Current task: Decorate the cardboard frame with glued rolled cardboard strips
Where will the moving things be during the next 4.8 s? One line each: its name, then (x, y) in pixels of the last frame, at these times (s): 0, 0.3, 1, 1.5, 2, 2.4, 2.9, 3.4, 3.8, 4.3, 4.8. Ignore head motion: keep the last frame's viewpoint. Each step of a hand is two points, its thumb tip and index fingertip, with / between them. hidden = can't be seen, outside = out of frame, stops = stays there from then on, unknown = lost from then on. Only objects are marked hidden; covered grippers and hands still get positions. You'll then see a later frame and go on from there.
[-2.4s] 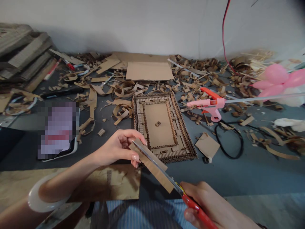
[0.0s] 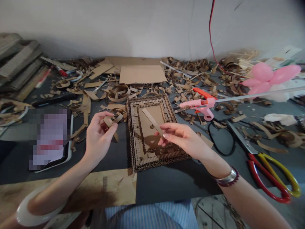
narrow corrugated cardboard strip: (154, 123) (148, 127) (137, 135) (132, 135) (137, 135) (136, 134) (136, 135) stops
left hand: (118, 124)/(113, 117) (117, 123)/(104, 110) (142, 142)/(146, 141) (141, 141)/(140, 140) (144, 139)/(141, 141) (144, 140)/(140, 143) (144, 141)/(142, 144) (143, 140)/(142, 143) (145, 142)/(142, 142) stops
right hand: (162, 135)/(158, 129) (160, 137)/(157, 128) (151, 147)/(150, 143) (147, 151)/(144, 149) (150, 151)/(146, 151) (149, 154)/(146, 153) (151, 154)/(146, 155) (152, 153)/(146, 154) (148, 154)/(145, 155) (146, 154)/(145, 156) (144, 154)/(147, 159)

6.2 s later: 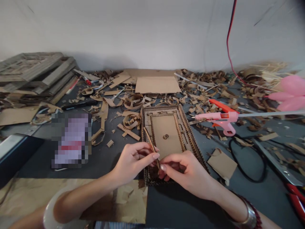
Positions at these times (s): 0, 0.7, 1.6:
left hand: (159, 155)/(158, 153) (159, 155)/(158, 154) (158, 161)/(159, 166)
right hand: (161, 168)/(154, 170) (162, 169)/(156, 175) (164, 157)/(162, 160)

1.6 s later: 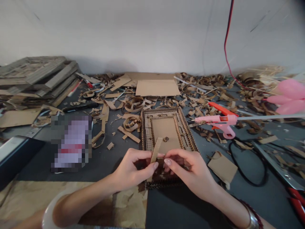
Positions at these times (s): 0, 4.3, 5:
narrow corrugated cardboard strip: (155, 152) (147, 145) (149, 146)
left hand: (159, 164)/(159, 169) (154, 158)/(156, 153) (156, 156)/(155, 149)
right hand: (165, 160)/(162, 163) (169, 176)/(166, 180) (157, 159)/(150, 165)

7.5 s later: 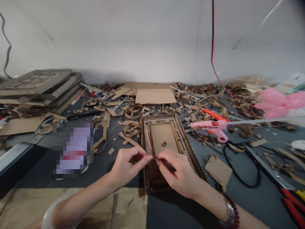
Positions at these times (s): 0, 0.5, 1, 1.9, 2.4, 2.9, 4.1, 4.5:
narrow corrugated cardboard strip: (152, 146) (155, 150) (156, 151) (154, 152) stops
left hand: (151, 157)/(146, 163) (151, 161)/(151, 165) (153, 161)/(150, 167) (151, 159)/(151, 167) (152, 160)/(150, 167) (152, 159)/(151, 169) stops
right hand: (161, 161)/(157, 165) (160, 163)/(157, 170) (160, 162)/(158, 171) (158, 161)/(158, 168) (159, 162)/(158, 168) (158, 163)/(159, 170) (157, 164)/(161, 173) (157, 162)/(161, 173)

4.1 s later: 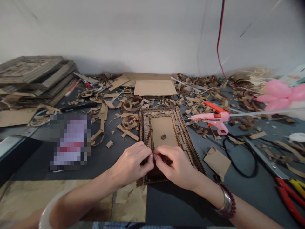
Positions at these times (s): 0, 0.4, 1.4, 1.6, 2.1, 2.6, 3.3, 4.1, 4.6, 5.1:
narrow corrugated cardboard strip: (152, 145) (152, 146) (152, 146) (154, 145) (154, 142) (157, 141) (145, 137) (146, 138) (150, 140) (152, 141)
left hand: (151, 153)/(148, 164) (151, 153)/(148, 163) (151, 157)/(149, 164) (153, 165)/(154, 163) (143, 139)/(148, 130) (150, 147)/(154, 141) (151, 149)/(151, 141) (153, 150)/(151, 144) (154, 152)/(142, 155) (151, 154)/(151, 159)
right hand: (156, 156)/(160, 165) (156, 155)/(160, 165) (157, 155)/(154, 162) (155, 155)/(159, 162) (170, 141)/(177, 153) (162, 147)/(156, 138) (157, 157)/(155, 156) (158, 158)/(153, 159) (159, 156)/(157, 161) (160, 156)/(154, 161)

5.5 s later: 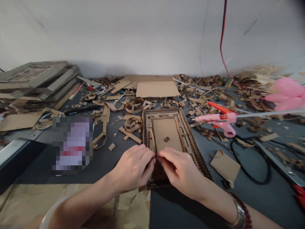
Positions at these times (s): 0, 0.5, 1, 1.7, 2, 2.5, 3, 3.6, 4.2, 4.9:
narrow corrugated cardboard strip: (154, 144) (154, 145) (155, 145) (157, 148) (158, 149) (159, 152) (161, 151) (160, 155) (160, 157) (169, 161)
left hand: (153, 158)/(152, 163) (152, 157)/(150, 165) (152, 157)/(151, 165) (155, 158)/(156, 163) (152, 155)/(155, 162) (154, 155)/(153, 166) (150, 150)/(144, 163) (159, 167)/(154, 181) (165, 169)/(165, 181) (162, 187)/(159, 204)
right hand: (162, 159)/(158, 166) (160, 159)/(160, 168) (160, 159)/(157, 160) (163, 160)/(160, 166) (168, 157)/(166, 161) (165, 154)/(166, 158) (172, 149)/(179, 154) (166, 151)/(164, 150) (166, 155)/(162, 157) (179, 137)/(182, 142)

